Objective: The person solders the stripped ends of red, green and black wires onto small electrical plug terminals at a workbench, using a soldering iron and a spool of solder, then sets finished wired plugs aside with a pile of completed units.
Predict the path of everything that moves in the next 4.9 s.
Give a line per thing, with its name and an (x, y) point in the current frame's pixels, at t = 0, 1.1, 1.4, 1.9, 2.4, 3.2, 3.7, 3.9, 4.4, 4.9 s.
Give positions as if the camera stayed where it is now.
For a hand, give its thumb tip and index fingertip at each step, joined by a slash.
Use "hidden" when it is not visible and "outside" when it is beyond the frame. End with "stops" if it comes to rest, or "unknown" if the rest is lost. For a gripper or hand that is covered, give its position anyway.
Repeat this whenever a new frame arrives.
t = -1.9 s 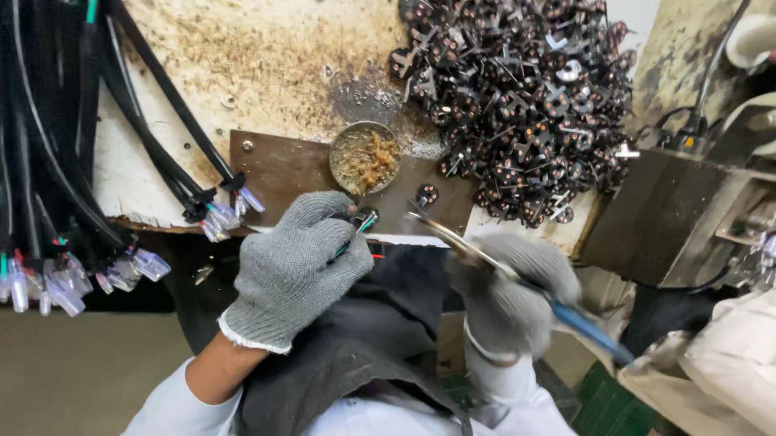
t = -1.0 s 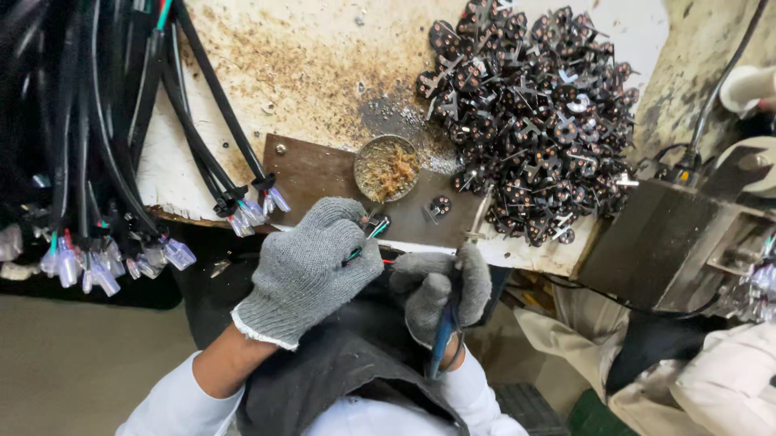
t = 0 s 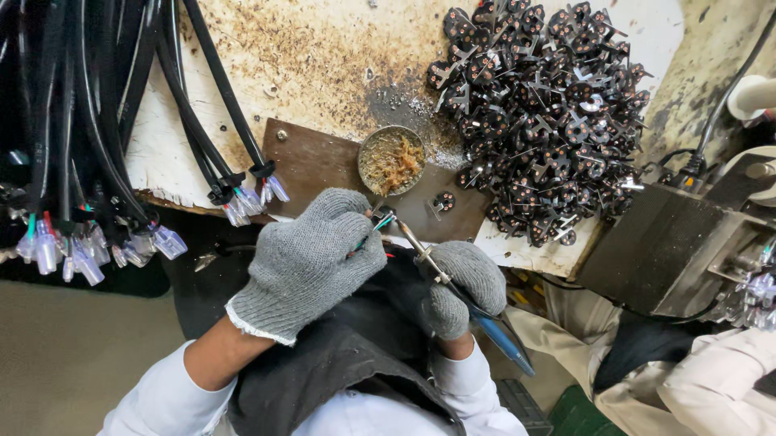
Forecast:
blue-handled soldering iron: (458, 291) (462, 270) (452, 283) (459, 281) (457, 258) (440, 270) (410, 264) (416, 263) (420, 257) (423, 262)
black cable with red, green and black wires: (366, 237) (369, 236) (362, 239) (374, 260) (376, 243) (352, 231) (367, 232) stops
small round black plug terminal: (383, 216) (383, 215) (379, 215) (385, 242) (385, 217) (370, 224) (388, 236) (384, 225) (378, 223) (373, 223)
left hand: (376, 238)/(367, 220) (378, 245)/(366, 230) (378, 241)/(362, 222) (379, 293)/(376, 274) (383, 252)/(375, 244) (368, 233)/(357, 232) (370, 239)/(372, 239) (368, 234)/(360, 223) (366, 237)/(357, 221) (363, 239)/(355, 226)
right hand: (425, 283)/(429, 264) (446, 254)/(464, 229) (428, 266)/(452, 247) (407, 283)/(453, 246) (416, 246)/(465, 232) (388, 260)/(429, 243) (371, 241)/(398, 231) (376, 238)/(409, 225) (377, 236)/(404, 222) (380, 238)/(414, 228)

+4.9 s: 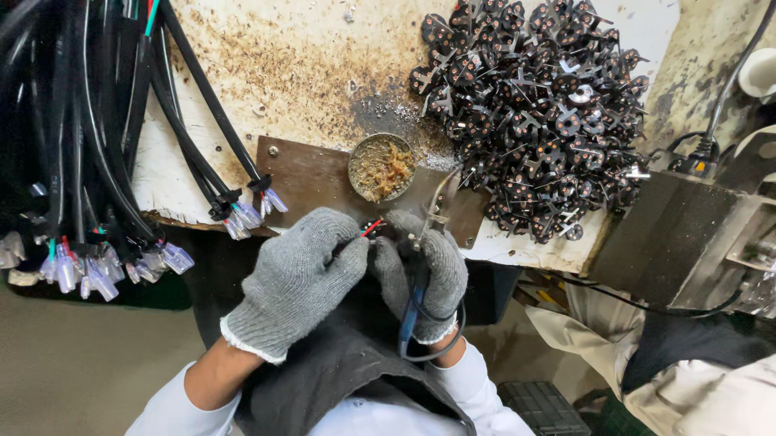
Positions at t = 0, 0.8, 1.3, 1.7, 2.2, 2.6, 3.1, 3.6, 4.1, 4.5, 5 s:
blue-handled soldering iron: (422, 264) (460, 292) (447, 305) (444, 300) (471, 293) (457, 299) (443, 307) (516, 292) (476, 283) (476, 244) (438, 260)
black cable with red, green and black wires: (364, 234) (361, 241) (361, 243) (359, 241) (361, 241) (362, 245) (362, 240) (362, 238) (342, 238) (314, 238) (314, 238)
small round black plug terminal: (371, 229) (369, 223) (370, 226) (367, 220) (368, 223) (369, 223) (369, 222) (371, 219) (350, 218) (327, 216) (326, 217)
left hand: (362, 245)/(354, 233) (370, 254)/(352, 245) (373, 252)/(352, 247) (373, 242)/(353, 239) (373, 247)/(355, 242) (377, 252)/(355, 249) (376, 248)/(355, 244) (374, 242)/(357, 239) (352, 233)/(335, 235) (335, 234)/(313, 234) (334, 227)/(313, 236)
right hand: (379, 243)/(409, 232) (421, 268)/(421, 260) (418, 284)/(421, 268) (417, 276)/(419, 260) (432, 286)/(430, 265) (411, 301)/(421, 271) (416, 293)/(417, 270) (501, 279)/(486, 264) (460, 235)/(471, 215) (447, 214)/(460, 184) (430, 230)/(428, 214)

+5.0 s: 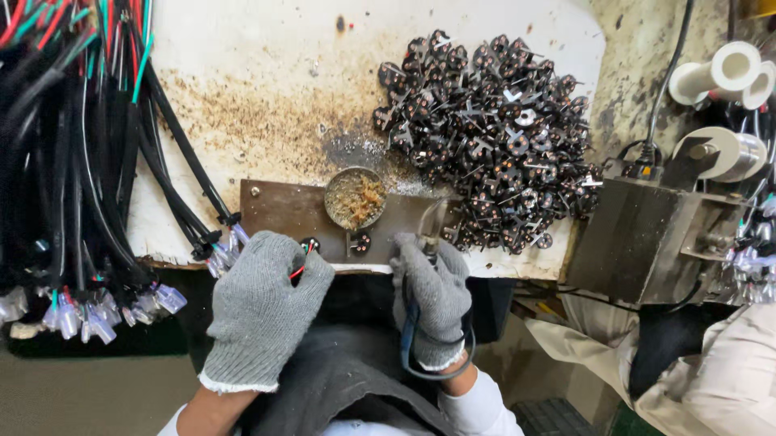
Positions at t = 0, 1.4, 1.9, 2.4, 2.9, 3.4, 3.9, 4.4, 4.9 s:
blue-handled soldering iron: (418, 279) (413, 266) (471, 285) (434, 329) (447, 303) (438, 292) (433, 302) (431, 300) (437, 294)
black cable with red, green and black wires: (184, 145) (184, 145) (126, 57) (354, 323) (368, 303) (369, 301) (359, 306) (351, 315) (362, 309)
left hand: (317, 257)/(298, 266) outside (151, 118)/(111, 90) (354, 334)/(354, 291) (365, 320)/(363, 295) (361, 312)/(365, 298) (355, 315)/(354, 304) (362, 326)/(352, 315) (368, 314)/(363, 299)
right hand: (409, 251)/(404, 236) (398, 249)/(402, 241) (457, 276)/(469, 245) (406, 304)/(429, 285) (400, 299)/(434, 258) (385, 305)/(421, 260) (378, 317)/(421, 271) (377, 310)/(418, 259) (395, 300)/(440, 247)

